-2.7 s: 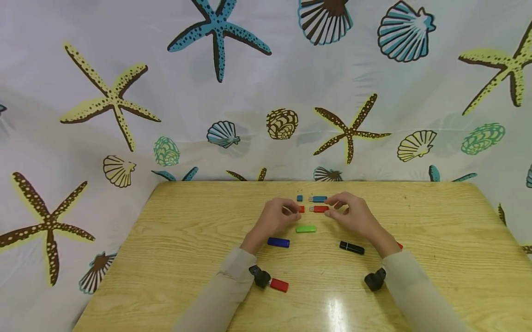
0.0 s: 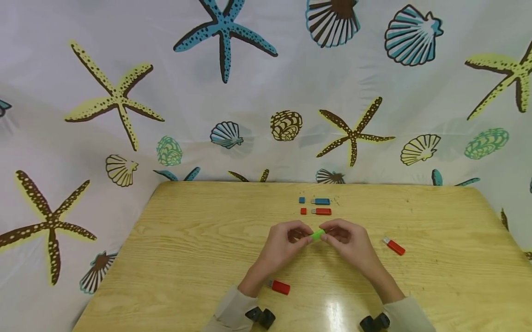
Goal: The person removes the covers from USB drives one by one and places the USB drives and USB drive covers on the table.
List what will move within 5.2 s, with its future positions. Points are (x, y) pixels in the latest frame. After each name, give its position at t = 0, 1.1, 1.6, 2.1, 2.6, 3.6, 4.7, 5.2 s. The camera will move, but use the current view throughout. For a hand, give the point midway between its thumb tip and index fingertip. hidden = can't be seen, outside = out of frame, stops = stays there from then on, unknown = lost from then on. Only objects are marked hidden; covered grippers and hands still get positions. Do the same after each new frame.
green USB cap: (313, 237) (314, 227) (310, 224) (307, 223) (307, 228) (307, 231) stops
left hand: (295, 229) (293, 224) (290, 219) (290, 218) (290, 222) (293, 226) stops

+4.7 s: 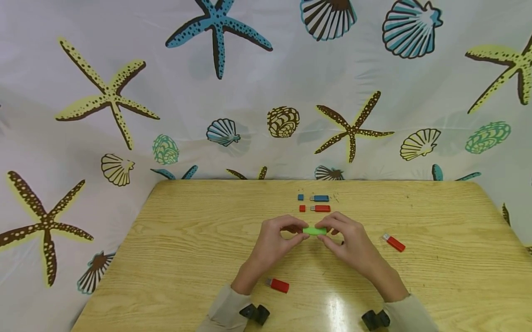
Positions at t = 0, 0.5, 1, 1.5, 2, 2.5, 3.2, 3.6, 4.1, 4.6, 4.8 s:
green USB drive: (317, 231) (317, 232) (330, 225) (331, 225) (328, 223) (325, 219) stops
green USB cap: (305, 231) (304, 231) (291, 222) (294, 225) (295, 224) (298, 219) (301, 217) stops
left hand: (291, 225) (290, 226) (277, 217) (279, 219) (280, 218) (283, 214) stops
right hand: (297, 226) (298, 227) (311, 221) (312, 221) (308, 219) (306, 215) stops

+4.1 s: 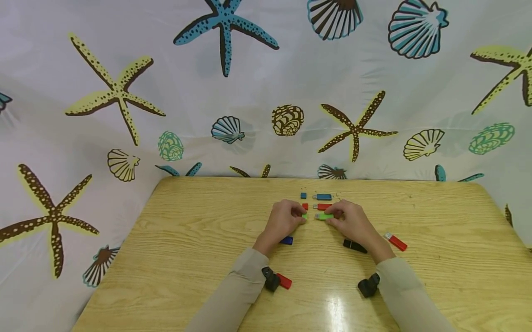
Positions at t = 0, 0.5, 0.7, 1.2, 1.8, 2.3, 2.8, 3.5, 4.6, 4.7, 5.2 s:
dark blue USB drive: (287, 241) (287, 241) (287, 241) (287, 241) (287, 241) (287, 241) (287, 241) (284, 241) (296, 238) (298, 238) (302, 239)
dark blue USB cap: hidden hidden hidden hidden hidden hidden hidden (274, 240) (284, 239) (285, 239) (290, 239)
left hand: (289, 211) (289, 211) (289, 211) (289, 211) (286, 212) (282, 215) (272, 220) (263, 233) (274, 232) (275, 232) (279, 233)
right hand: (306, 212) (306, 213) (306, 213) (305, 213) (308, 212) (308, 214) (304, 216) (298, 220) (282, 230) stops

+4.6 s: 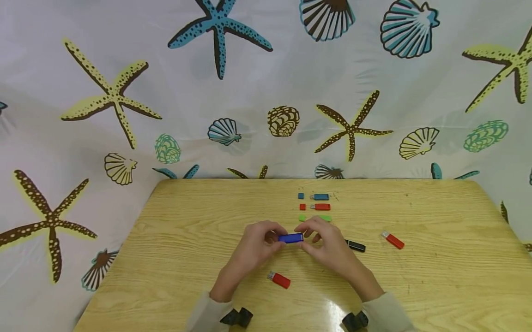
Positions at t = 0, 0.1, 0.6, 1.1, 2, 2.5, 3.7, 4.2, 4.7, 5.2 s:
dark blue USB drive: (293, 238) (295, 238) (300, 239) (304, 239) (308, 239) (309, 240) (326, 226) stops
dark blue USB cap: (282, 239) (283, 239) (287, 239) (291, 239) (295, 239) (296, 240) (288, 231) (292, 227) (296, 224) (301, 226)
left hand: (271, 233) (272, 233) (276, 233) (279, 232) (282, 232) (283, 233) (275, 225) (278, 221) (281, 219) (285, 220)
right hand: (280, 231) (280, 231) (281, 234) (285, 233) (289, 234) (290, 234) (306, 223) stops

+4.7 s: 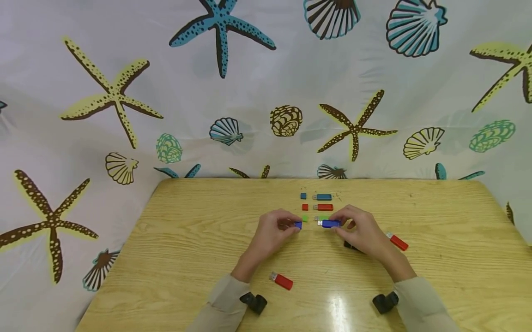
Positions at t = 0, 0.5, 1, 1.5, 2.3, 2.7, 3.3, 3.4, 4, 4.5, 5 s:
left hand: (283, 219) (287, 220) (289, 222) (290, 222) (290, 223) (288, 222) (290, 224) (291, 225) (299, 226) (305, 230) (313, 232)
right hand: (311, 219) (308, 220) (308, 222) (308, 223) (309, 224) (309, 223) (313, 225) (314, 225) (324, 228) (336, 230) (347, 234)

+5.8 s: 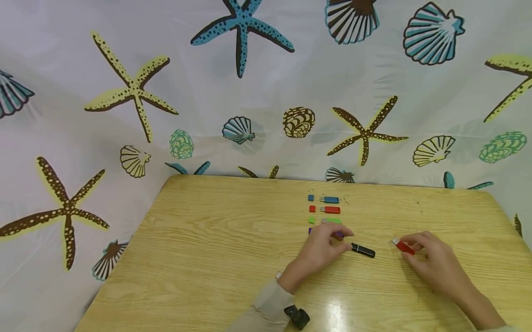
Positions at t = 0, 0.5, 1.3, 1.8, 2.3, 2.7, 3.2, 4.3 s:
red USB drive: (404, 246) (404, 246) (402, 247) (398, 247) (393, 247) (390, 246) (386, 246) (373, 243)
left hand: (330, 233) (339, 234) (350, 235) (354, 236) (357, 236) (359, 236) (357, 236) (344, 234)
right hand: (373, 239) (377, 241) (375, 242) (371, 241) (367, 242) (365, 242) (362, 241) (349, 236)

